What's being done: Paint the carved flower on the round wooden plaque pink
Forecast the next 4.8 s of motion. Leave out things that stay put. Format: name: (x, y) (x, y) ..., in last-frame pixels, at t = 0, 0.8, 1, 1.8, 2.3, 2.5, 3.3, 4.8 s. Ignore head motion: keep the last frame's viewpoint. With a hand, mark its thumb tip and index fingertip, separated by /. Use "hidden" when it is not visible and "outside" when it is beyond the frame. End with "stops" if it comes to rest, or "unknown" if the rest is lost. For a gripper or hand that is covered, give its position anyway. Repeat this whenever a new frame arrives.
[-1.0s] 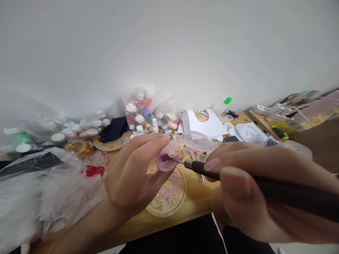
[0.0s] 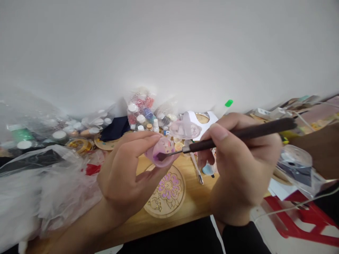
small clear pot of pink paint with hinged lid: (163, 152) (160, 153) (161, 153) (165, 154) (163, 153) (162, 151) (153, 160) (153, 163)
palette knife with dark wooden handle: (215, 143) (215, 136) (216, 137) (219, 141) (213, 132) (216, 131) (206, 183) (203, 203)
left hand: (168, 148)/(161, 143) (164, 153)/(155, 145) (163, 150)/(158, 143) (170, 152)/(165, 144) (173, 153)/(166, 148) (176, 152)/(167, 142) (159, 163)/(154, 156) (161, 172)/(154, 159)
right hand: (207, 123)/(206, 148) (214, 117)/(215, 139) unknown

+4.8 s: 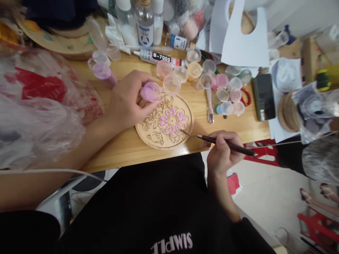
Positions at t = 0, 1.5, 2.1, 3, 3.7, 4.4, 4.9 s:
palette knife with dark wooden handle: (216, 141) (213, 140) (225, 126) (187, 108) (182, 108) (183, 102) (189, 102)
left hand: (163, 105)/(153, 86) (157, 100)/(156, 86) (155, 98)/(153, 88) (156, 96)/(153, 87) (160, 99)/(152, 89) (159, 97)/(154, 85) (161, 98)/(153, 85)
right hand: (217, 136)/(213, 140) (214, 134)/(210, 139) (241, 114)/(228, 124) (179, 106)/(179, 106) (174, 106)/(172, 108) (186, 89)/(181, 103) (195, 90)/(189, 102)

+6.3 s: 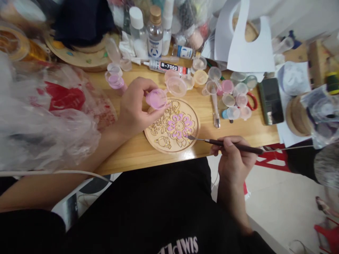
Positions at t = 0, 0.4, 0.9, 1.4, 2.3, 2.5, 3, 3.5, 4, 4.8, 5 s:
palette knife with dark wooden handle: (220, 143) (220, 143) (221, 143) (222, 143) (223, 143) (222, 144) (215, 154) (212, 158) stops
right hand: (222, 138)/(221, 143) (221, 138)/(220, 142) (222, 137)/(221, 142) (221, 136)/(221, 142) (223, 138)/(223, 143) (222, 141)/(221, 144) (212, 154)/(209, 154) (209, 156)/(203, 160) stops

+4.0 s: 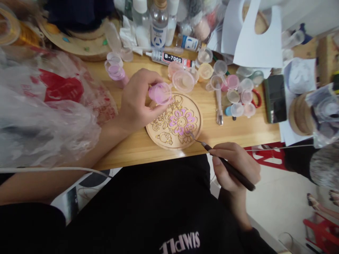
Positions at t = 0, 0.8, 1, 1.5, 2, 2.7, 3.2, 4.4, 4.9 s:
small clear pot of pink paint with hinged lid: (160, 92) (161, 93) (161, 93) (160, 93) (165, 100) (164, 102) (164, 103) (161, 99) (161, 95)
palette knife with dark wooden handle: (216, 155) (215, 155) (214, 155) (215, 154) (233, 135) (202, 116) (203, 109) (229, 130) (228, 144)
left hand: (172, 100)/(161, 88) (172, 100)/(161, 89) (173, 101)/(161, 89) (173, 103)/(162, 88) (171, 102)/(172, 89) (173, 105)/(175, 95) (175, 107)/(173, 93) (174, 102)/(168, 90) (170, 100)/(165, 83)
right hand: (213, 154)/(208, 158) (212, 155)/(207, 159) (211, 155)/(206, 160) (213, 155)/(208, 157) (245, 130)/(236, 137) (195, 112)/(193, 116) (211, 95)/(201, 112) (244, 125)/(238, 133) (234, 139)/(228, 145)

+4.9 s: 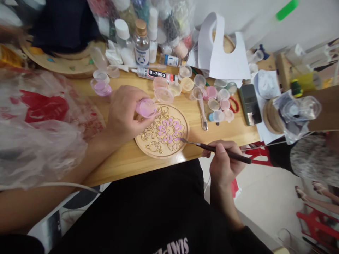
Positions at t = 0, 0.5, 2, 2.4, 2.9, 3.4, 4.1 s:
palette knife with dark wooden handle: (212, 148) (208, 149) (205, 154) (203, 152) (204, 154) (203, 153) (207, 130)
right hand: (216, 143)/(212, 149) (208, 146)/(207, 149) (204, 152)/(201, 154) (203, 151)/(200, 153) (203, 152)/(200, 154) (204, 151)/(201, 155) (220, 122)/(211, 131)

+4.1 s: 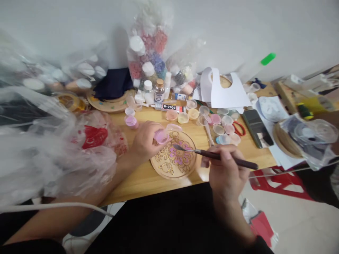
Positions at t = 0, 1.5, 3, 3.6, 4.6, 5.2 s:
palette knife with dark wooden handle: (211, 155) (197, 139) (216, 169) (217, 171) (214, 168) (217, 172)
right hand: (222, 148)/(215, 155) (204, 128)/(200, 138) (218, 165)/(216, 169) (219, 166)/(217, 171) (216, 164)/(212, 169) (219, 168)/(216, 173)

